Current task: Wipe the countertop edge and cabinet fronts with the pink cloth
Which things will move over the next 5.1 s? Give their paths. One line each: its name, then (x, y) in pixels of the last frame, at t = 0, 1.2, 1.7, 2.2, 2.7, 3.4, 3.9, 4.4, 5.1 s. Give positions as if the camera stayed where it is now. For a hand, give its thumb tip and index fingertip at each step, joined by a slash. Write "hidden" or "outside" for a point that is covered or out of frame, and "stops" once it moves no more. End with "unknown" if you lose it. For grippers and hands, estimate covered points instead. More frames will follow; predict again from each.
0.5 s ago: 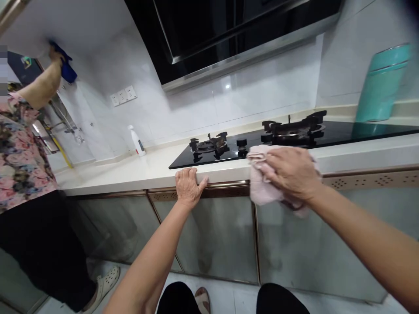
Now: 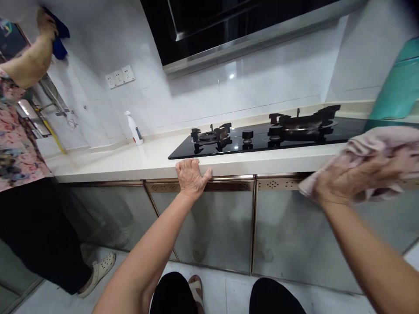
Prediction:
pink cloth with purple stripe: (367, 164) (278, 170) (255, 172) (234, 172) (216, 172) (227, 173) (195, 176) (179, 178) (199, 176)
left hand: (210, 169)/(200, 163) (215, 171)/(202, 165) (210, 172)/(201, 164) (216, 171)/(201, 158) (215, 174)/(197, 154) (236, 171)/(226, 153) (201, 173)/(195, 160) (188, 171)/(180, 159) (205, 180)/(208, 160)
right hand: (322, 165)/(347, 141) (244, 152)/(248, 157) (233, 154)/(236, 156) unknown

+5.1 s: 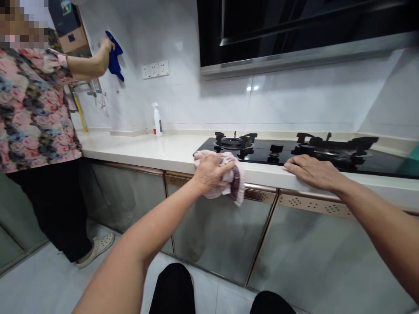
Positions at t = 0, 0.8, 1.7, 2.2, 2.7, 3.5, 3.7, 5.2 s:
pink cloth with purple stripe: (221, 176) (262, 183) (199, 172) (265, 182) (185, 170) (276, 186) (274, 184) (373, 204)
left hand: (226, 181)/(233, 163) (268, 188)/(275, 164) (209, 176)/(214, 157) (270, 186)/(286, 168) (189, 172)/(194, 156) (281, 187)/(293, 157) (284, 185)/(294, 150) (238, 162)/(231, 165)
right hand: (287, 164)/(285, 170) (287, 159)/(287, 167) (283, 159)/(284, 164) (290, 159)/(288, 166) (286, 160)/(285, 167) (297, 150)/(286, 161) (299, 150)/(282, 158) (358, 163)/(364, 165)

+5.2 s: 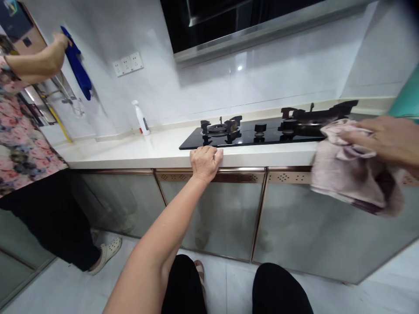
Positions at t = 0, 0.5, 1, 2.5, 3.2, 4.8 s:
pink cloth with purple stripe: (354, 167) (240, 168) (242, 163) (239, 166) (359, 162) hidden
left hand: (222, 149)/(217, 153) (233, 161)/(219, 138) (231, 160)/(218, 146) (224, 156)/(216, 146) (228, 154)/(218, 148) (226, 155)/(216, 152)
right hand: (336, 131)/(343, 131) (225, 138)/(225, 146) (163, 209)/(171, 212) (205, 150)/(212, 142) (334, 132)/(340, 131) unknown

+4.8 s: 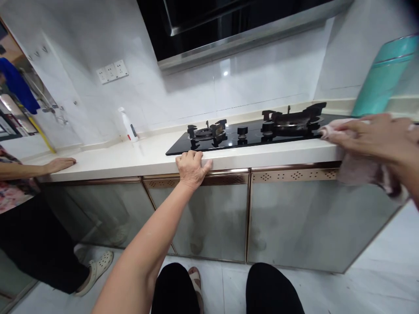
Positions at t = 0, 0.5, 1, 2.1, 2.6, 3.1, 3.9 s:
pink cloth with purple stripe: hidden hidden hidden (244, 162) (270, 162) (299, 162) (231, 165)

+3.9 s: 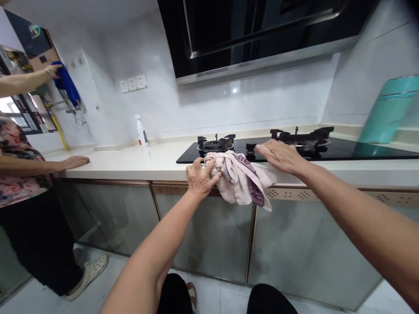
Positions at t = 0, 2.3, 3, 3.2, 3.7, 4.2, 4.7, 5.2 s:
pink cloth with purple stripe: (239, 179) (222, 185) (163, 183) (189, 181) (225, 180) (151, 179) (195, 179) (225, 179)
left hand: (220, 174)/(212, 161) (229, 185)/(222, 168) (169, 182)/(164, 169) (196, 183)/(191, 170) (228, 185)/(229, 168) (156, 179)/(156, 168) (199, 180)/(197, 169) (229, 184)/(231, 170)
right hand: (254, 149)/(252, 156) (262, 164)/(259, 163) (256, 162)/(256, 162) (256, 162)/(257, 160) (259, 161)/(258, 159) (258, 160)/(257, 158) (256, 156)/(257, 158) (259, 156)/(258, 160)

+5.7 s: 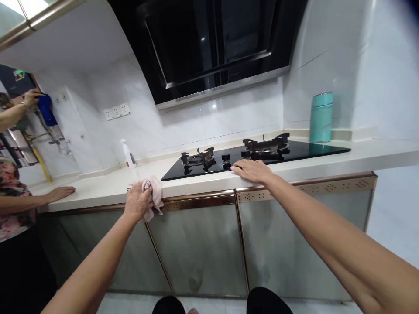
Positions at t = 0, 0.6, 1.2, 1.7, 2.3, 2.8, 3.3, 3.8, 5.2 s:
pink cloth with purple stripe: (149, 198) (188, 193) (221, 187) (159, 196) (175, 194) (222, 188) (192, 190) (149, 201) (224, 189)
left hand: (152, 200)/(153, 188) (198, 194)/(193, 182) (225, 190)/(227, 182) (163, 201)/(163, 189) (184, 197)/(178, 185) (231, 187)/(229, 178) (194, 196)/(196, 187) (155, 202)/(154, 188) (233, 187)/(229, 173)

